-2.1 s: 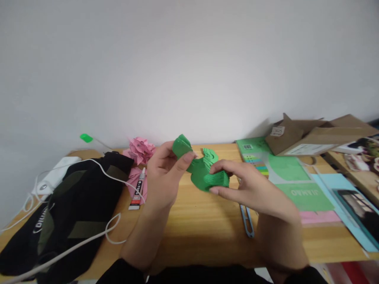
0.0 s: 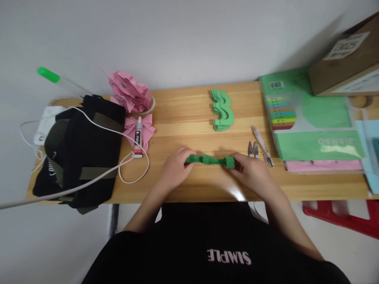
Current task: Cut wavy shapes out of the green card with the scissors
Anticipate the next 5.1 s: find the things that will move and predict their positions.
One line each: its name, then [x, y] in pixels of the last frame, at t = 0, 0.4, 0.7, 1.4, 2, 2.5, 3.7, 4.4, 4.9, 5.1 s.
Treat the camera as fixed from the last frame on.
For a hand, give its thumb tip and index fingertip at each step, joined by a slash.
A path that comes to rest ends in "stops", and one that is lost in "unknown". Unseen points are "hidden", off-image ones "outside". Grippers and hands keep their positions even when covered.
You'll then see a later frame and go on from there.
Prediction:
stack of green wavy paper cutouts: [208, 160] [210, 159] [206, 156] [196, 136] [174, 108] [174, 109] [174, 107] [174, 107] [176, 106] [177, 105]
left hand: [193, 162]/[198, 158] [195, 161]/[198, 158] [193, 151]/[185, 143] [199, 141]/[196, 143] [176, 110]/[172, 110] [173, 111]/[170, 109] [170, 113]/[170, 114] [169, 113]/[170, 112] [172, 108]/[168, 105] [199, 119]/[199, 113]
right hand: [228, 165]/[230, 167] [229, 164]/[230, 167] [219, 167]/[227, 171] [200, 152]/[206, 158] [201, 167]/[200, 168] [210, 183]/[205, 184] [209, 182]/[203, 182] [209, 181]/[204, 183] [212, 174]/[209, 180] [238, 132]/[232, 131]

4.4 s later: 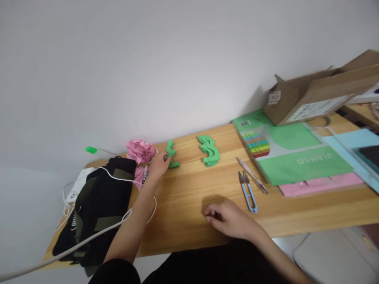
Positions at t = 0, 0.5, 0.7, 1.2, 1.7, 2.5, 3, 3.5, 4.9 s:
stack of green wavy paper cutouts: [209, 151] [209, 151] [209, 151] [209, 149] [208, 150] [206, 150] [211, 156] [217, 159] [214, 166]
left hand: [169, 158]/[170, 157] [170, 155]/[167, 153] [191, 160]/[191, 155] [213, 163]/[211, 157] [211, 165]/[212, 158] [209, 162]/[209, 155] [217, 167]/[213, 165] [224, 180]/[217, 171] [198, 182]/[198, 176]
right hand: [210, 219]/[206, 222] [210, 210]/[209, 217] [224, 165]/[220, 165] [226, 160]/[220, 149] [224, 162]/[215, 152] [227, 149]/[221, 153] [215, 161]/[214, 155] [218, 181]/[216, 161] [223, 174]/[223, 163]

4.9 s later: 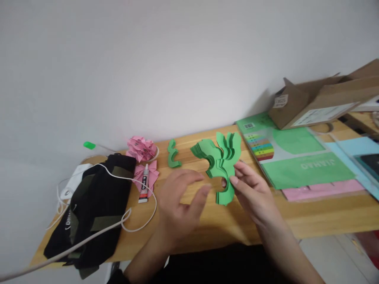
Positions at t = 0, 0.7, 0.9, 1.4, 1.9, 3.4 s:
stack of green wavy paper cutouts: [222, 168] [217, 205] [217, 207] [209, 182] [211, 175] [209, 175]
left hand: [207, 184]/[207, 179] [239, 212]/[248, 195] [243, 216]/[250, 197] [227, 186]/[220, 166] [200, 183]/[194, 163] [200, 180]/[201, 168]
right hand: [230, 177]/[231, 165] [225, 200]/[219, 182] [229, 203]/[220, 185] [221, 189]/[217, 179] [223, 180]/[212, 173] [212, 178]/[211, 171]

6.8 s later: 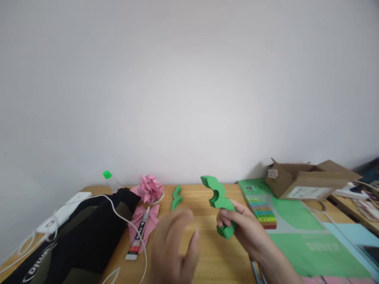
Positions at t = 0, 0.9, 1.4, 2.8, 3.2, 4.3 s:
stack of green wavy paper cutouts: [220, 203] [205, 219] [213, 227] [213, 228] [213, 228] [215, 225]
right hand: [220, 210]/[228, 217] [217, 217]/[210, 238] [217, 215]/[221, 222] [221, 224]/[225, 232] [222, 226]/[228, 233] [224, 228]/[230, 235]

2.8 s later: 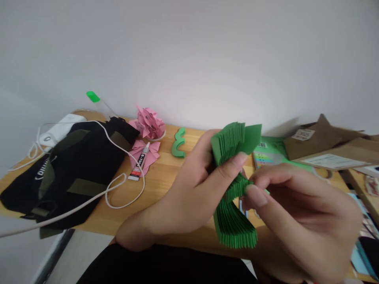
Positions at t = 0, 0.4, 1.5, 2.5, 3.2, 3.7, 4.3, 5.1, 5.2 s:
stack of green wavy paper cutouts: [233, 187] [233, 187] [236, 183] [237, 182] stops
right hand: [246, 185]/[256, 198] [247, 186]/[258, 200] [249, 190]/[257, 200] [249, 186]/[257, 199] [249, 189]/[256, 197] [246, 189]/[254, 198] [245, 192]/[254, 197] stops

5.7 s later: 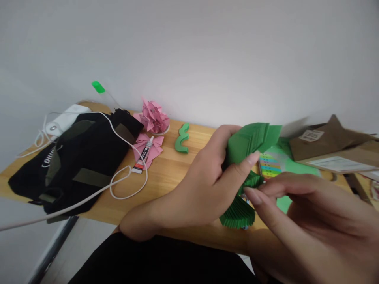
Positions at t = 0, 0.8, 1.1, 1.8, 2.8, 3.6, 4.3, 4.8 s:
stack of green wavy paper cutouts: [248, 179] [247, 180] [248, 180] [226, 164] [222, 179] [202, 175] [201, 177] [198, 175]
left hand: [260, 154]/[254, 147] [256, 154]/[255, 143] [255, 153]/[254, 145] [235, 135]/[230, 136] [218, 173]/[215, 163] [193, 174]/[197, 174] [191, 176]/[198, 175] [192, 178]/[195, 174]
right hand: [256, 197]/[261, 201] [251, 186]/[255, 202] [255, 190]/[259, 204] [251, 149]/[224, 172] [231, 183]/[231, 187] [212, 179]/[212, 179] [210, 182]/[205, 177] [210, 180]/[206, 180]

